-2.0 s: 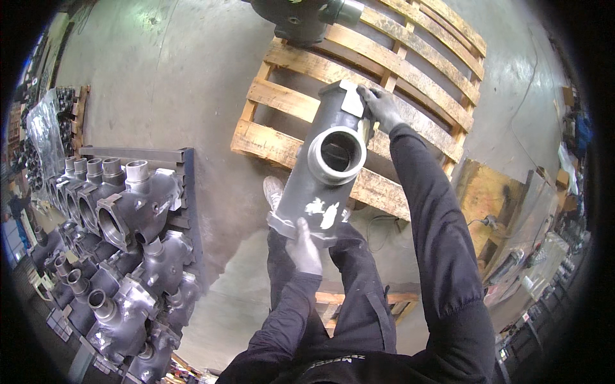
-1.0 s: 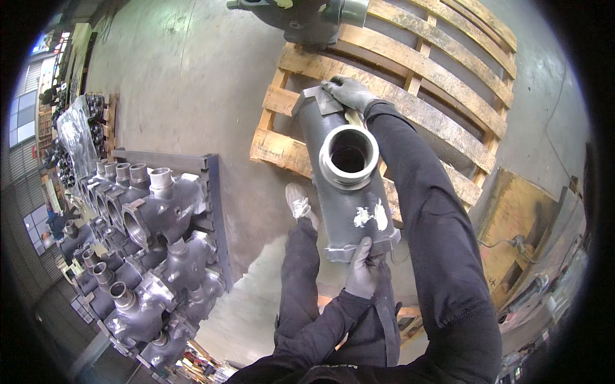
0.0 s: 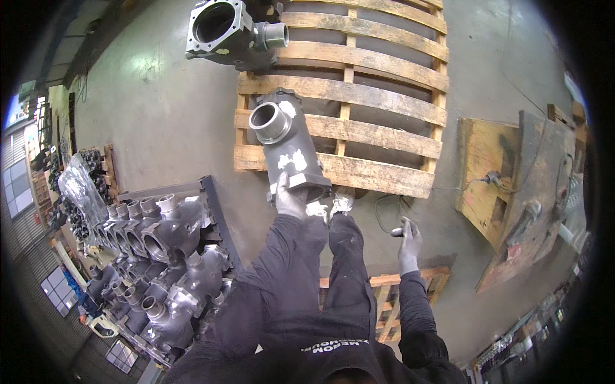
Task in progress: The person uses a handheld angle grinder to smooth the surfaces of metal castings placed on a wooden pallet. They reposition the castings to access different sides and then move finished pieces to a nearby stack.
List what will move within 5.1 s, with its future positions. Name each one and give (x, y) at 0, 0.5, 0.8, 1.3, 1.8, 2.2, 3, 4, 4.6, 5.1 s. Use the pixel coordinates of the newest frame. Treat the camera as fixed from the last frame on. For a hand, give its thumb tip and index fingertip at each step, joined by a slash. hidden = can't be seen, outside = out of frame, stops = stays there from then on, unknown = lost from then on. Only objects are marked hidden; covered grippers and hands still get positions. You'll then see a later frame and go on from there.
corded angle grinder: hidden (522, 218) (522, 218) (515, 218) (456, 216) (400, 197) (359, 149) (317, 116) (324, 119) (324, 126)
left hand: (281, 173)/(286, 168) (271, 180)/(281, 185) (305, 247)/(304, 245) (429, 271)/(424, 260) (452, 259)/(438, 234) (421, 243)/(406, 218) (372, 186)/(346, 173) (284, 167)/(273, 166) stops
right hand: (406, 224)/(402, 219) (467, 255)/(483, 251) (513, 227)/(522, 231) (513, 211)/(528, 212) (452, 224)/(472, 195) (397, 217)/(413, 173) (342, 136)/(368, 111) (292, 111)/(305, 94) (298, 109)/(319, 97) (302, 113)/(322, 101)

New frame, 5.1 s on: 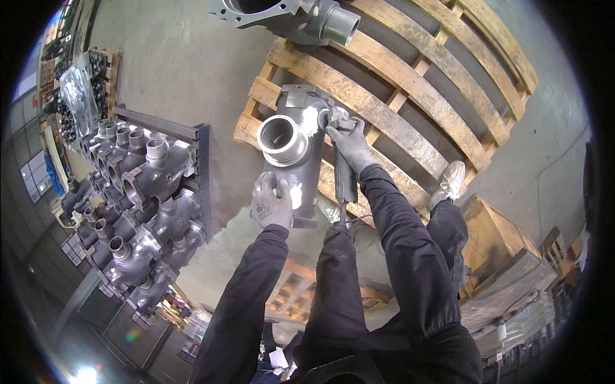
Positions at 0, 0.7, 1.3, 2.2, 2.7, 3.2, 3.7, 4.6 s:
right hand: (327, 128)/(356, 120) (326, 128)/(355, 118) (315, 125)/(341, 101) (315, 129)/(340, 101) (310, 129)/(334, 102) (326, 131)/(355, 115) (324, 133)/(352, 118) (314, 135)/(338, 113)

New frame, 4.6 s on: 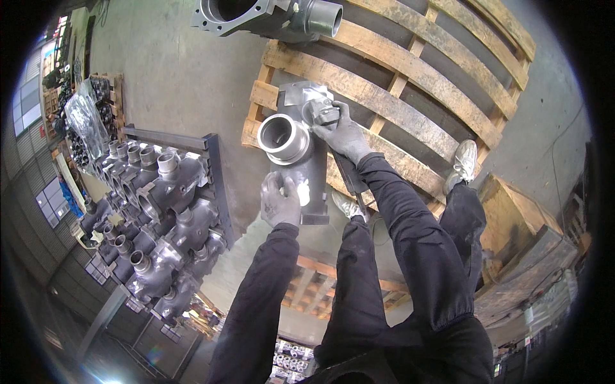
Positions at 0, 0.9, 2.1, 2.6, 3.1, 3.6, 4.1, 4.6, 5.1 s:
right hand: (315, 130)/(338, 105) (321, 121)/(348, 100) (321, 120)/(351, 104) (326, 121)/(357, 105) (325, 127)/(351, 108) (313, 133)/(337, 108) (312, 127)/(331, 97) (313, 131)/(326, 98) (317, 140)/(332, 108)

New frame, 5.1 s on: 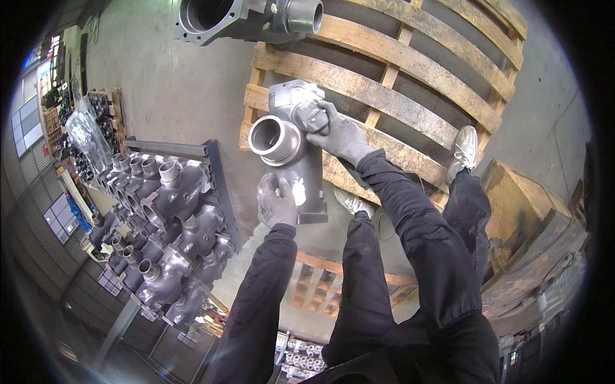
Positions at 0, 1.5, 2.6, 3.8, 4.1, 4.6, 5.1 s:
corded angle grinder: (332, 144) (339, 153) (335, 157) (334, 160) (336, 161) (335, 157) (337, 156)
right hand: (309, 139)/(322, 105) (318, 145)/(335, 115) (317, 142)/(337, 119) (314, 141)/(340, 122) (316, 139)/(343, 124) (317, 135)/(344, 122) (320, 131)/(350, 123)

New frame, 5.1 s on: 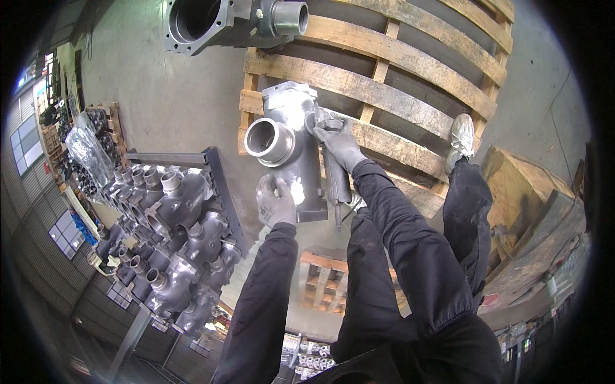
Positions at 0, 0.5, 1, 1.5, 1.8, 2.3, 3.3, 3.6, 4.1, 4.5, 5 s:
right hand: (315, 131)/(344, 120) (322, 132)/(346, 124) (318, 127)/(341, 122) (317, 121)/(342, 118) (311, 133)/(336, 116) (312, 127)/(340, 110) (308, 128)/(329, 103) (311, 125)/(339, 105) (315, 130)/(342, 111) (315, 132)/(340, 110) (321, 134)/(349, 119)

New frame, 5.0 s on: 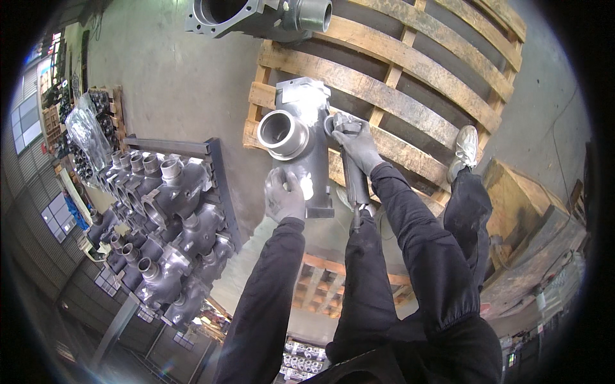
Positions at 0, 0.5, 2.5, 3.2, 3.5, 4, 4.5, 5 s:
corded angle grinder: (352, 157) (349, 152) (358, 127) (344, 129) (349, 127) (344, 125) (341, 129) (354, 122)
right hand: (333, 132)/(360, 121) (331, 127)/(356, 114) (330, 110)/(352, 87) (318, 111)/(343, 91) (320, 109)/(344, 87) (316, 111)/(336, 84) (311, 118)/(327, 88) (325, 109)/(345, 84)

